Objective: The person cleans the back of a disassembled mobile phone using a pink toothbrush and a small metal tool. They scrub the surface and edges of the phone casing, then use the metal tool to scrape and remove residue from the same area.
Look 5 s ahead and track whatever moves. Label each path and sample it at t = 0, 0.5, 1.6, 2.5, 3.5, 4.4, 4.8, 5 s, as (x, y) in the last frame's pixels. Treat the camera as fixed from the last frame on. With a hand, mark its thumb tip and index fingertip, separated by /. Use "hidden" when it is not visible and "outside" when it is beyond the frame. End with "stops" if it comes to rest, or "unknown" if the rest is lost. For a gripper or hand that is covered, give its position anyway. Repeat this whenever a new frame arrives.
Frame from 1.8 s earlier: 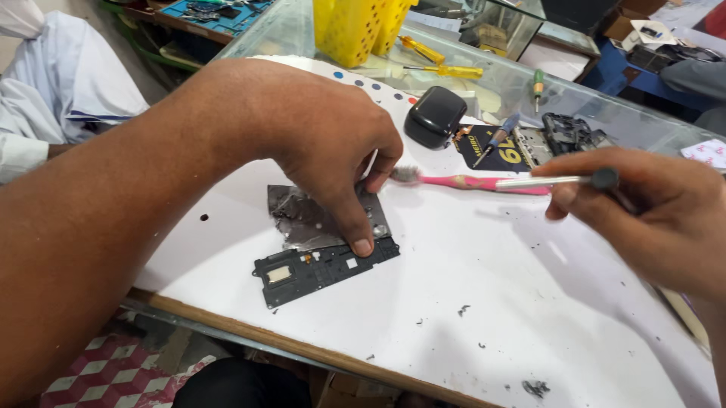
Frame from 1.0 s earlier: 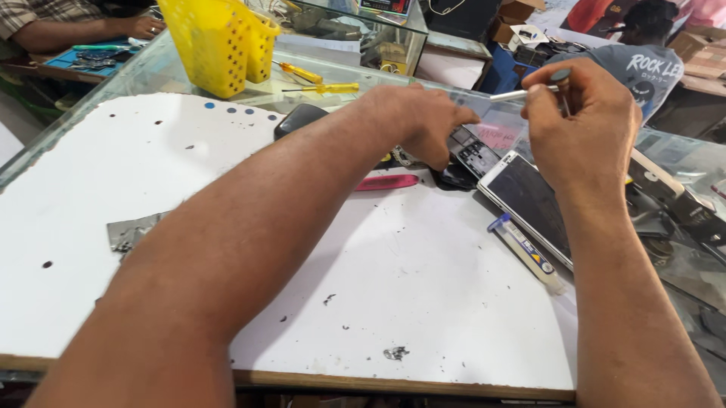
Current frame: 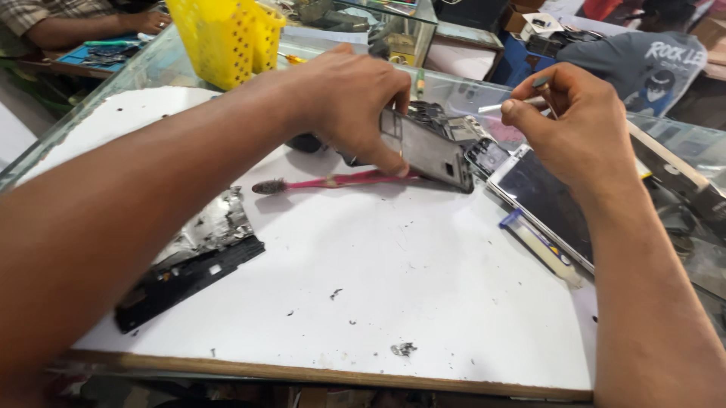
grey phone casing: (414, 151) (354, 252) (336, 278) (351, 256) (354, 265) (355, 256) (358, 194) (352, 175)
short silver metal rod: (505, 105) (403, 216) (347, 246) (416, 235) (383, 224) (354, 229) (411, 173) (419, 155)
copper precision screwdriver: (544, 95) (459, 199) (405, 238) (448, 225) (420, 225) (396, 230) (455, 187) (466, 162)
left hand: (393, 176)/(389, 112) (307, 316)/(315, 213) (292, 231)/(302, 238) (309, 320)/(341, 192) (305, 310)/(311, 234) (303, 304)/(315, 216) (322, 232)/(328, 178) (294, 205)/(344, 140)
right hand: (509, 105)/(517, 99) (427, 225)/(419, 212) (374, 257)/(370, 242) (423, 252)/(423, 238) (385, 240)/(377, 231) (353, 244)/(348, 234) (413, 185)/(405, 164) (423, 169)/(415, 141)

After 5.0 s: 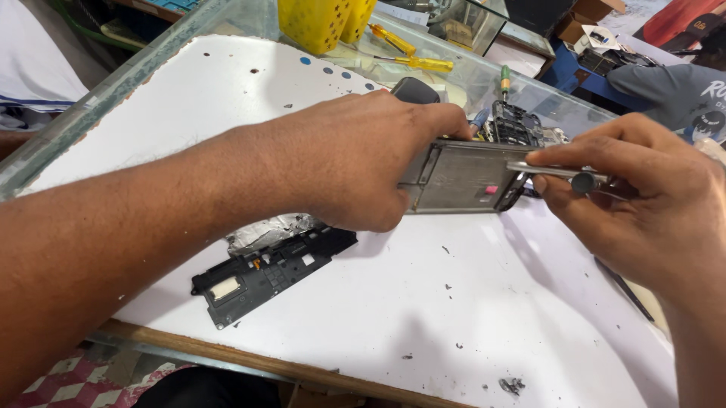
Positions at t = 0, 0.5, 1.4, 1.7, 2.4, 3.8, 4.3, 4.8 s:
grey phone casing: (459, 178) (473, 188) (454, 195) (447, 177) (436, 35) (456, 161) (442, 221) (448, 211)
short silver metal rod: (554, 172) (493, 189) (471, 291) (472, 352) (598, 126) hidden hidden hidden
copper precision screwdriver: (601, 189) (544, 202) (606, 187) (544, 295) (675, 154) (626, 65) (544, 226) (527, 225)
left hand: (387, 200)/(453, 136) (428, 207)/(476, 144) (439, 208)/(478, 143) (441, 177)/(468, 130) (405, 18)/(396, 35) (420, 147)/(477, 83) (426, 244)/(457, 171) (428, 225)/(475, 164)
right hand: (539, 185)/(538, 153) (485, 206)/(482, 180) (709, 130)/(555, 171) (496, 361)/(473, 309) (600, 124)/(612, 115) (626, 63)/(614, 58) (493, 241)/(474, 226) (487, 259)/(467, 243)

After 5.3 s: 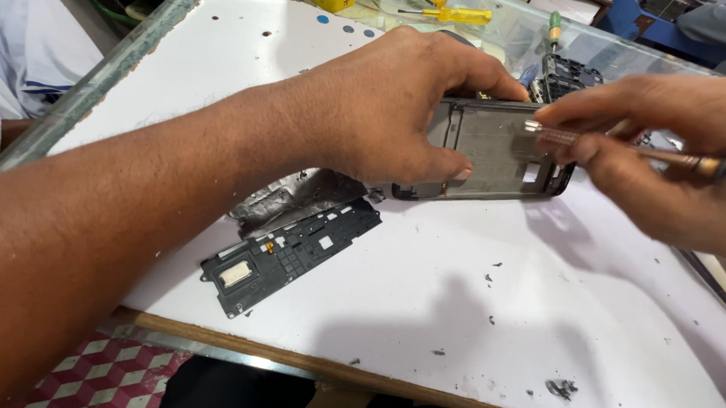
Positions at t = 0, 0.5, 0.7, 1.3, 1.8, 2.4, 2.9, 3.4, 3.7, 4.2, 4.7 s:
grey phone casing: (482, 151) (482, 146) (483, 146) (484, 141) (493, 131) (483, 133) (489, 130) (483, 142) (488, 145) (484, 135) (484, 141)
copper precision screwdriver: (630, 148) (561, 176) (624, 156) (628, 140) (618, 149) (621, 166) (621, 164) (602, 154) (596, 164) (639, 136) (602, 149)
left hand: (454, 166)/(516, 94) (449, 162)/(528, 95) (449, 159)/(529, 89) (446, 153)/(516, 84) (458, 143)/(528, 68) (454, 144)/(521, 70) (448, 142)/(519, 59) (440, 167)/(524, 68) (444, 170)/(522, 76) (437, 160)/(508, 69) (439, 165)/(513, 71)
right hand: (583, 133)/(548, 115) (508, 171)/(488, 148) (545, 126)/(524, 101) (580, 134)/(567, 109) (584, 142)/(564, 137) (578, 172)/(552, 168) (583, 162)/(555, 160) (548, 141)/(521, 123) (541, 134)/(523, 102) (584, 109)/(573, 89) (557, 131)/(550, 110)

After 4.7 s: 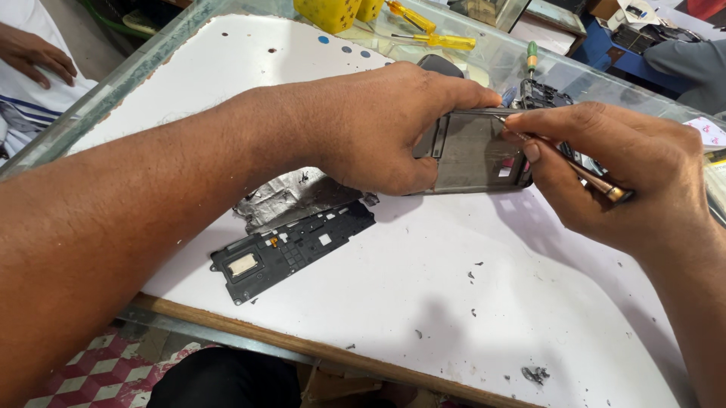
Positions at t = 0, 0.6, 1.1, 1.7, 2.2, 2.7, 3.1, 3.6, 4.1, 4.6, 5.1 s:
copper precision screwdriver: (567, 161) (566, 157) (563, 158) (556, 160) (550, 160) (574, 139) (582, 133) (583, 135) (594, 129) (612, 128) (616, 135)
left hand: (424, 173)/(491, 89) (425, 175)/(489, 88) (420, 169)/(487, 89) (417, 165)/(487, 96) (419, 164)/(493, 90) (416, 165)/(482, 88) (415, 167)/(482, 87) (414, 167)/(489, 89) (414, 158)/(481, 87) (413, 168)/(488, 90) (411, 165)/(490, 91)
right hand: (528, 144)/(522, 125) (533, 143)/(520, 127) (526, 141)/(514, 123) (507, 131)/(494, 112) (498, 134)/(491, 114) (539, 131)/(531, 112) (539, 123)/(531, 106) (541, 124)/(531, 110) (556, 119)/(542, 109) (568, 113)/(553, 106) (567, 119)/(552, 116)

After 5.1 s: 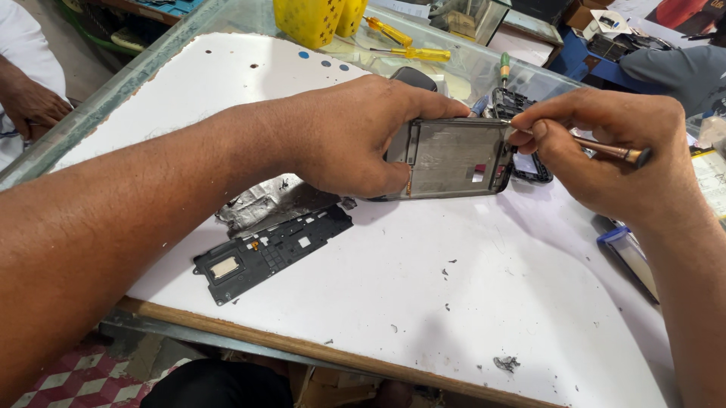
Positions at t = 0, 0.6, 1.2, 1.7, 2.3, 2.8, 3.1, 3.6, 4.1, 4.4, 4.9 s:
grey phone casing: (442, 159) (443, 158) (441, 161) (448, 167) (441, 157) (443, 156) (449, 153) (457, 147) (451, 153) stops
copper precision screwdriver: (581, 142) (575, 143) (558, 143) (515, 167) (543, 151) (572, 154) (481, 202) (460, 220) (497, 202) (504, 194) (539, 172)
left hand: (391, 175)/(463, 103) (397, 178)/(466, 104) (404, 179)/(464, 104) (411, 186)/(474, 121) (398, 174)/(463, 96) (409, 157)/(463, 103) (427, 132)/(479, 99) (425, 131)/(475, 107) (427, 135)/(475, 108) (427, 146)/(476, 101) (419, 144)/(470, 105)
right hand: (536, 127)/(523, 125) (536, 130)/(522, 126) (513, 131)/(505, 125) (471, 152)/(456, 134) (498, 138)/(486, 124) (528, 139)/(525, 119) (461, 208)/(445, 187) (431, 219)/(413, 202) (467, 207)/(449, 193) (485, 205)/(462, 192) (507, 182)/(492, 170)

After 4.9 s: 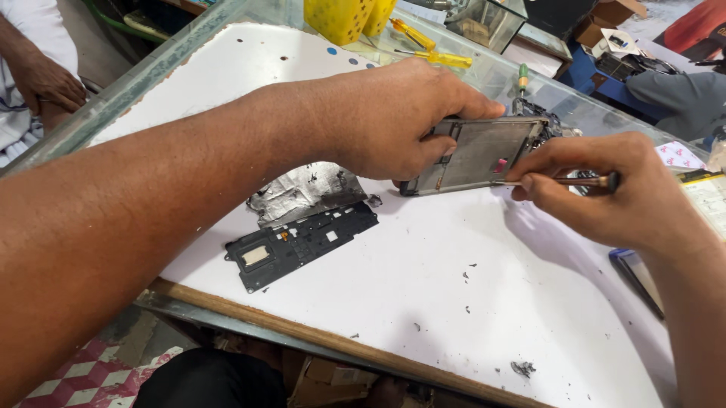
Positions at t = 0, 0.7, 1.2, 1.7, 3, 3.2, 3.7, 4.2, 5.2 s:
copper precision screwdriver: (558, 181) (553, 184) (569, 178) (561, 170) (515, 197) (544, 176) (553, 172) (568, 172) (599, 149)
right hand: (526, 189)/(511, 176) (516, 189)/(502, 183) (535, 181)/(520, 175) (527, 167)/(512, 164) (484, 197)/(466, 196) (502, 166)/(483, 163) (516, 171)/(496, 170) (540, 167)/(519, 167) (568, 137)/(548, 134)

